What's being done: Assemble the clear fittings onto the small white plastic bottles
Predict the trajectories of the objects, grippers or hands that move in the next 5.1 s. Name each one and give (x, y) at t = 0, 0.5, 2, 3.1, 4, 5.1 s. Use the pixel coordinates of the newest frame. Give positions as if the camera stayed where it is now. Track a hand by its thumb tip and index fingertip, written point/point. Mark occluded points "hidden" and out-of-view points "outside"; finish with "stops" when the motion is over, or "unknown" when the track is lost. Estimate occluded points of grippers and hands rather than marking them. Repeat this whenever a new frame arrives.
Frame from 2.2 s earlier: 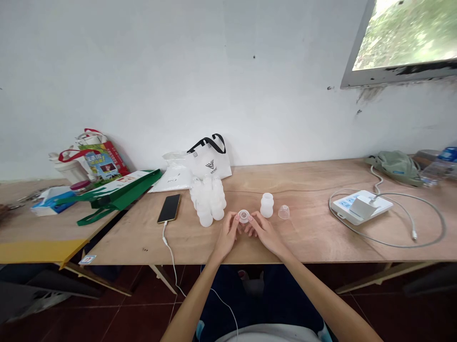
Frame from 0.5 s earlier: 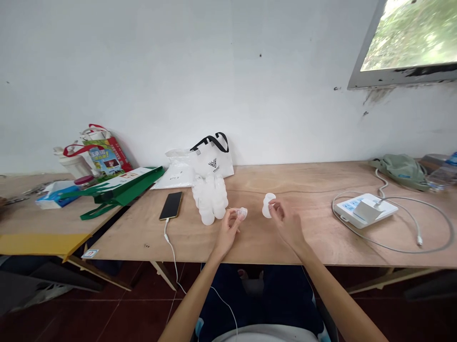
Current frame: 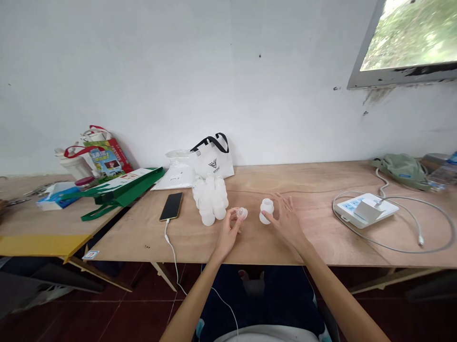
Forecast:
clear nipple with screw collar: (242, 213) (242, 212) (243, 220) (240, 223) (241, 216) (258, 208)
small white plastic bottle: (266, 212) (255, 218) (266, 227) (262, 229) (253, 226) (257, 220)
left hand: (243, 217)/(240, 211) (241, 215)/(240, 209) (244, 230)/(242, 211) (244, 229)/(242, 217) (244, 223)/(237, 206) (242, 227)/(247, 224)
right hand: (266, 210)/(269, 201) (253, 226)/(252, 208) (257, 236)/(258, 217) (254, 240)/(253, 222) (249, 235)/(247, 216) (264, 221)/(258, 218)

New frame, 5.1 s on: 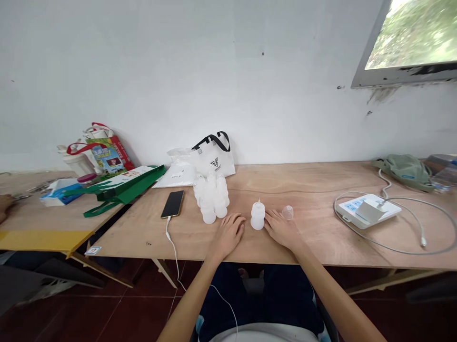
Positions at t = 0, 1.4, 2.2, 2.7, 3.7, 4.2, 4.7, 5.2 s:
clear nipple with screw collar: (258, 207) (275, 199) (255, 205) (260, 204) (249, 231) (237, 213) (173, 189) (192, 199)
small white plastic bottle: (258, 219) (277, 216) (267, 214) (278, 211) (270, 235) (257, 228) (185, 201) (196, 209)
clear dome cap: (288, 213) (288, 213) (237, 208) (240, 210) (241, 230) (233, 210) (169, 187) (192, 196)
left hand: (243, 225)/(247, 222) (243, 225)/(246, 220) (237, 209)/(232, 202) (235, 208)/(239, 206) (256, 239)/(249, 228) (253, 226)/(241, 212) (183, 195)/(166, 185) (197, 205)/(188, 194)
right hand: (265, 220)/(259, 217) (272, 216)/(271, 200) (262, 222)/(263, 211) (273, 215)/(272, 200) (260, 251)/(254, 231) (254, 231)/(247, 216) (261, 216)/(258, 211) (263, 221)/(261, 218)

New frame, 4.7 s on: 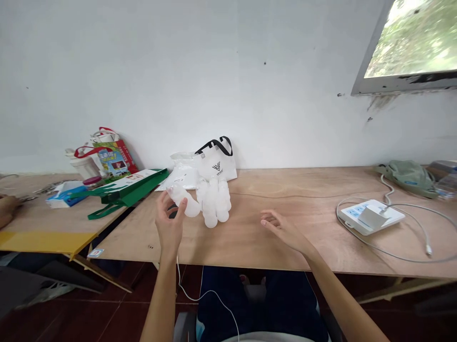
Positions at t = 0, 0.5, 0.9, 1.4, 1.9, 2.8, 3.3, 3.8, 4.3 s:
clear nipple with screw collar: (177, 193) (195, 202) stops
small white plastic bottle: (189, 204) (198, 213) stops
clear dome cap: (174, 190) (194, 199) stops
left hand: (187, 199)/(170, 189) (200, 208)/(191, 197) (183, 202)/(172, 195) (251, 235)/(253, 226) (250, 232)/(253, 226) (250, 232)/(253, 224) (250, 232)/(253, 223) (248, 232)/(252, 222) (245, 232)/(250, 222)
right hand: (263, 221)/(260, 216) (265, 226)/(263, 222) (264, 225)/(263, 222) (260, 229)/(256, 223) (259, 229)/(255, 223) (259, 229)/(255, 222) (259, 230)/(255, 222) (259, 229)/(254, 222) (258, 227)/(254, 220)

